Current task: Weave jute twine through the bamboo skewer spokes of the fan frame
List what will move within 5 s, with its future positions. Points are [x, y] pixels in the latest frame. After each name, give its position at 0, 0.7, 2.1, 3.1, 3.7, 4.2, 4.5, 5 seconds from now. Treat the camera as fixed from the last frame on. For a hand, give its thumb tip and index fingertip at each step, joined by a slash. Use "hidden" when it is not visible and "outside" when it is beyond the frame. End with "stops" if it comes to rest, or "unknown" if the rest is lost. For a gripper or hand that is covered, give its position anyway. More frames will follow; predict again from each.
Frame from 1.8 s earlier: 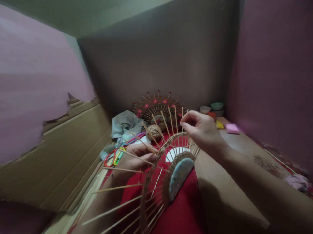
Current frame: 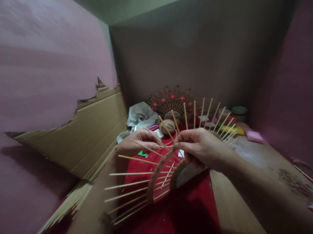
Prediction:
bamboo skewer fan frame: [177, 159] [179, 157] [186, 152] [191, 150] [189, 150] [189, 151] [187, 152] [185, 151]
jute twine strand: [167, 145] [155, 141] [162, 143] [171, 144] stops
left hand: [160, 148]/[161, 148] [137, 134]/[134, 140] [148, 144]/[148, 143] [165, 155]/[170, 155] [165, 158]/[171, 154] [164, 157]/[170, 156] [163, 154]/[169, 152] [163, 154]/[169, 153]
right hand: [175, 147]/[177, 151] [177, 147]/[180, 152] [184, 139]/[185, 145] [186, 140]/[189, 144] [186, 145]/[187, 151] [191, 143]/[182, 139] [188, 143]/[183, 145] [186, 143]/[182, 143]

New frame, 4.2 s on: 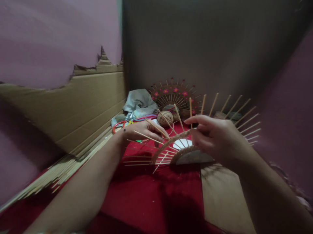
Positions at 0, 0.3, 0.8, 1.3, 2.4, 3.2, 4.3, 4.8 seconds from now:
jute twine strand: [171, 131] [171, 132] [170, 132] [169, 132] [153, 130] [154, 131] [165, 134] [167, 135]
left hand: [163, 143]/[168, 143] [163, 140]/[168, 139] [163, 140]/[168, 140] [162, 142]/[168, 141] [135, 131]/[132, 132] [133, 130]/[130, 132] [156, 148]/[161, 145] [162, 149]/[168, 147]
right hand: [195, 132]/[185, 127] [191, 133]/[184, 134] [190, 132]/[184, 131] [176, 141]/[170, 138] [177, 138]/[177, 140] [178, 138]/[177, 140] [178, 141]/[177, 140] [180, 138]/[180, 138]

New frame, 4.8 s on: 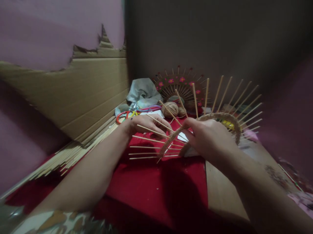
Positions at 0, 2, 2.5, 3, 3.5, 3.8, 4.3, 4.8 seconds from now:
bamboo skewer fan frame: [197, 127] [188, 133] [196, 129] [204, 124] [207, 124] stops
jute twine strand: [172, 125] [170, 125] [170, 126] [163, 121] [164, 120] [169, 124] [170, 124] [174, 125]
left hand: [167, 139]/[173, 137] [162, 141]/[169, 146] [163, 141]/[159, 143] [147, 120]/[143, 125] [145, 124]/[143, 126] [158, 127]/[151, 130] [161, 136]/[164, 136] [170, 138]/[174, 139]
right hand: [186, 129]/[186, 129] [177, 141]/[174, 140] [182, 134]/[182, 139] [186, 125]/[186, 128] [188, 125]/[187, 128] [189, 125]/[188, 128] [191, 124]/[189, 129] [192, 125]/[190, 129]

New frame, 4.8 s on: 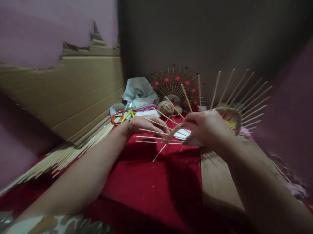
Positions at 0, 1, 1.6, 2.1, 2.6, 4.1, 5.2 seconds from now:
bamboo skewer fan frame: [202, 122] [199, 125] [184, 127] [190, 128] [197, 125] [227, 114] [207, 107]
jute twine strand: [169, 124] [168, 125] [167, 127] [165, 129] [168, 129] [169, 124] [161, 125]
left hand: [165, 136]/[170, 137] [163, 141]/[171, 143] [163, 141]/[173, 140] [162, 140]/[173, 139] [167, 141]/[179, 134] [154, 138]/[154, 143] [157, 133]/[155, 137]
right hand: [186, 122]/[185, 127] [180, 132]/[179, 133] [175, 130]/[174, 127] [177, 156]/[179, 165] [186, 141]/[185, 135] [196, 129]/[196, 130] [183, 118]/[184, 112]

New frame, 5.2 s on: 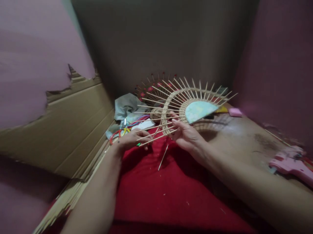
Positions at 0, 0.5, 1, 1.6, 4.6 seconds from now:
bamboo skewer fan frame: [189, 104] [183, 104] [182, 109] [191, 105] [183, 118]
jute twine strand: [156, 133] [156, 131] [158, 135] [161, 142] [158, 135]
left hand: [154, 142]/[154, 146] [165, 141]/[167, 137] [162, 143]/[162, 143] [160, 156]/[160, 158] [159, 134]/[158, 136]
right hand: [171, 121]/[171, 114] [168, 126]/[165, 121] [169, 127]/[166, 121] [174, 121]/[173, 113] [168, 136]/[171, 133]

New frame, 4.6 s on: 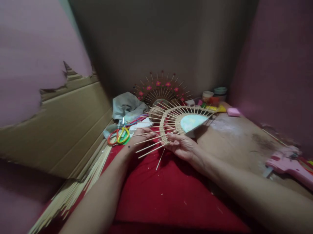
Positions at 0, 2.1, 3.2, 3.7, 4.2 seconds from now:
jute twine strand: [156, 135] [156, 131] [150, 132] [154, 132] [153, 128]
left hand: [157, 134]/[156, 136] [153, 131]/[151, 134] [136, 135]/[135, 136] [150, 131]/[150, 133] [154, 127]/[154, 128]
right hand: [166, 136]/[169, 133] [167, 139]/[167, 137] [167, 142]/[165, 134] [167, 143]/[162, 134] [166, 146]/[160, 139]

